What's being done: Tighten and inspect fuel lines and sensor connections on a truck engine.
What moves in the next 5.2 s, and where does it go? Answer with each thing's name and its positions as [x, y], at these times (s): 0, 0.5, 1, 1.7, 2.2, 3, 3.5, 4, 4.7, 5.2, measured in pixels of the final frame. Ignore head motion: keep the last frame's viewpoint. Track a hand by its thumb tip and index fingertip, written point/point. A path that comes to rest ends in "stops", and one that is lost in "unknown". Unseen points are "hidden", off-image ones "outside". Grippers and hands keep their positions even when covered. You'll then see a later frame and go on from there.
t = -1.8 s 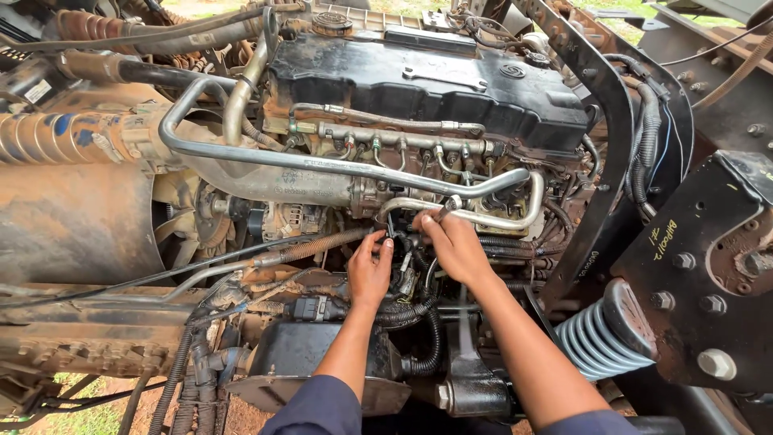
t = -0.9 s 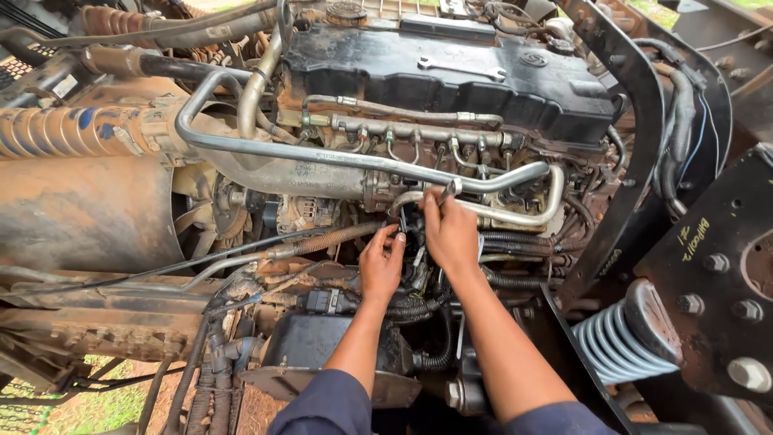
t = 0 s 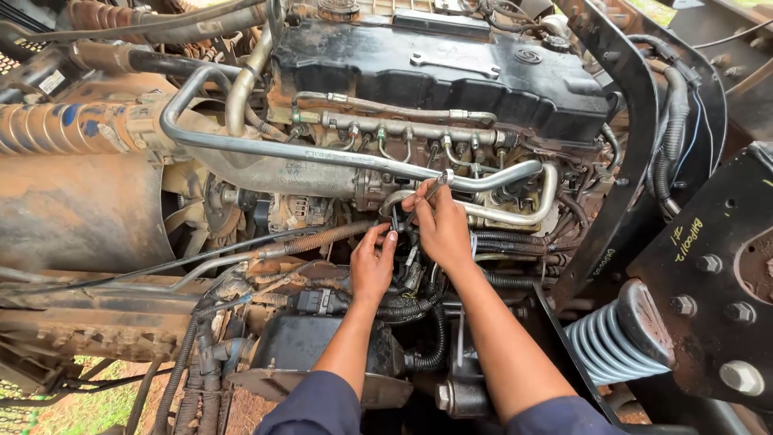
silver ring spanner: [424, 201] [427, 200] [426, 204] [417, 277] [452, 241] [433, 218] [421, 258] [450, 238] [436, 211] [424, 254]
right hand: [419, 195]/[420, 194] [407, 211]/[423, 210] [416, 183]/[413, 200] [408, 313]/[417, 309] [452, 220]/[446, 230] [423, 196]/[419, 229] [400, 272]/[422, 282] [461, 214]/[437, 225] [442, 178]/[426, 202] [409, 259]/[413, 261]

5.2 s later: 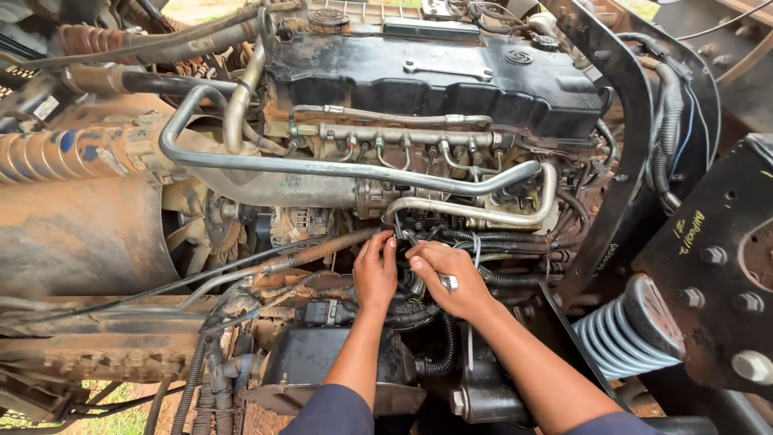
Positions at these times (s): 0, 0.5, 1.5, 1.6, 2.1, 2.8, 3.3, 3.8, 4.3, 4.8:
silver ring spanner: [426, 259] [432, 270] [429, 296] [428, 297] [438, 281] [435, 289] [407, 288] [440, 287] [411, 288] [431, 284]
right hand: [412, 264]/[416, 267] [429, 267]/[410, 260] [415, 251]/[414, 240] [408, 255]/[408, 254] [407, 252]/[417, 263] [404, 253]/[418, 276] [398, 264]/[404, 283] [410, 261]/[413, 268] [404, 267]/[409, 276] [406, 260]/[402, 262]

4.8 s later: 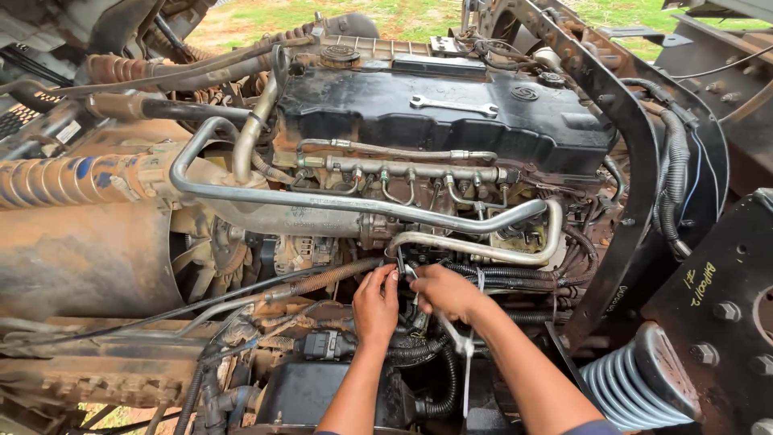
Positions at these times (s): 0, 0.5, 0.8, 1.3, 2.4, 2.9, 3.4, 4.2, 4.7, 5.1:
silver ring spanner: [437, 311] [432, 323] [435, 311] [431, 303] [434, 295] [435, 300] [438, 300] [448, 300] [428, 277] [425, 285]
right hand: [412, 286]/[408, 288] [415, 291]/[421, 301] [409, 285]/[412, 297] [416, 269]/[410, 281] [406, 269]/[405, 270] [409, 265]/[411, 269] [409, 272]/[407, 262] [432, 275]/[430, 273] [429, 287]/[430, 265] [419, 297]/[420, 268]

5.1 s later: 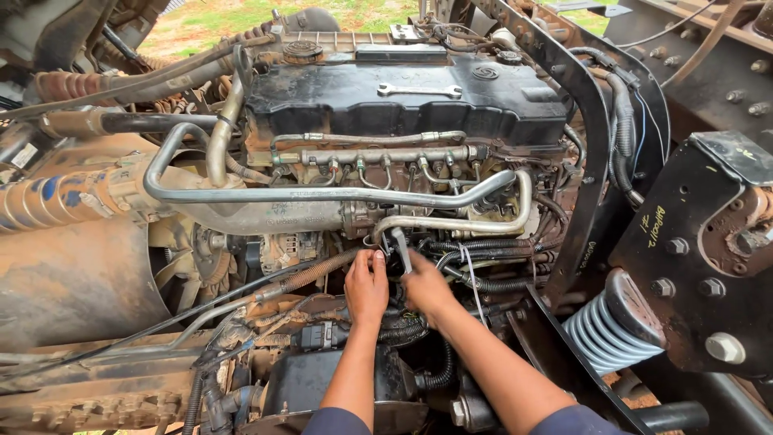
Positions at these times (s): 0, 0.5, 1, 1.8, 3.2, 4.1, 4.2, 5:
left hand: [379, 253]/[374, 256] [377, 253]/[361, 244] [369, 247]/[361, 239] stops
right hand: [404, 280]/[402, 252] [394, 238]/[396, 254] [391, 244]/[394, 249] [394, 245]/[394, 243] [389, 245]/[390, 247] [393, 244]/[391, 243] [391, 242]/[392, 247] [390, 251]/[388, 245]

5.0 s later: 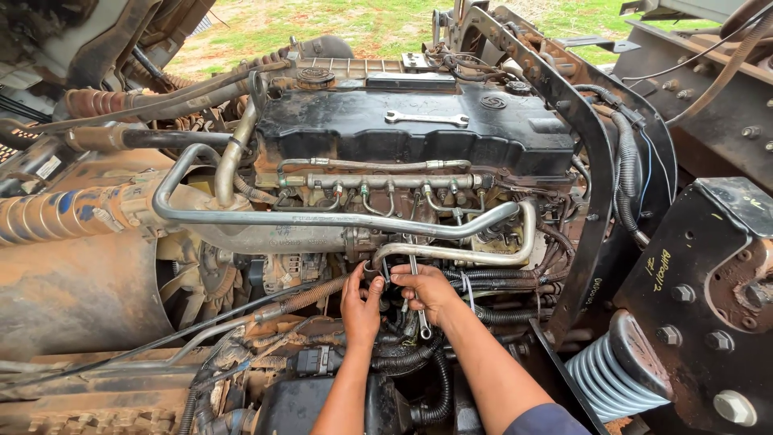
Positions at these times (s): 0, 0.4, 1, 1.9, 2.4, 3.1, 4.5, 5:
silver ring spanner: [418, 289] [413, 286] [423, 285] [425, 287] [414, 284] [421, 283] outside outside
metal loop pipe clamp: [383, 271] [382, 270] [379, 268] [386, 263] [375, 262] [361, 260] outside outside
left hand: [382, 279]/[364, 262] [383, 279]/[365, 263] [378, 275]/[363, 273] [376, 260]/[370, 254] [367, 231]/[371, 226] [346, 265]/[348, 247] outside outside
right hand: [395, 278]/[394, 272] [392, 278]/[388, 275] [407, 268]/[403, 267] [396, 266]/[398, 272] [397, 269]/[398, 280] [400, 274]/[400, 281] outside outside

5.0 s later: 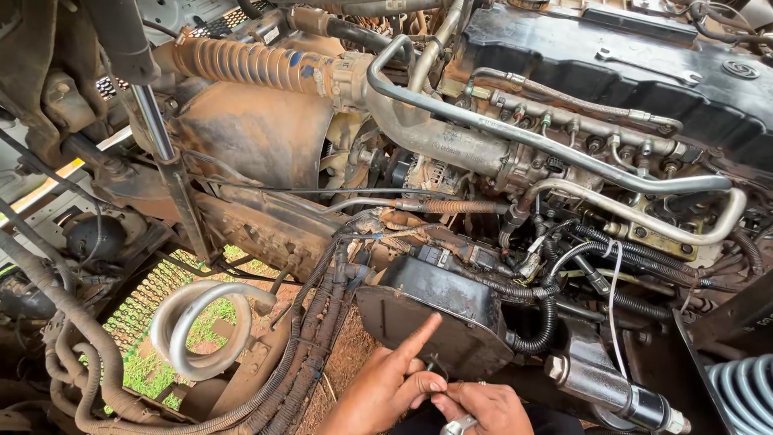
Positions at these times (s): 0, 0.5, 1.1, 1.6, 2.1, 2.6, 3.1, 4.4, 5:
silver ring spanner: [457, 427] [522, 362] [445, 280] [471, 300] stops
metal loop pipe clamp: [432, 369] [443, 374] [455, 374] [453, 335] [527, 294] [565, 314] [569, 294] [585, 327] [588, 335]
small metal bolt: hidden hidden hidden [483, 273] [565, 263] [583, 291] [583, 281] [597, 322] [592, 342]
left hand: [442, 383]/[433, 314] [434, 349]/[448, 350] [448, 345]/[461, 355] [447, 309]/[462, 318] [521, 264]/[536, 275] [563, 287]/[568, 289] [567, 286]/[565, 280] [587, 320]/[588, 317] [590, 338]/[587, 334]
right hand: [437, 404]/[449, 394] [504, 363]/[494, 361] [425, 288]/[440, 290] [485, 273]/[471, 268] [575, 273]/[571, 263] [595, 296]/[599, 288] [590, 293]/[595, 284] [603, 327]/[609, 318] [607, 326]/[597, 355]

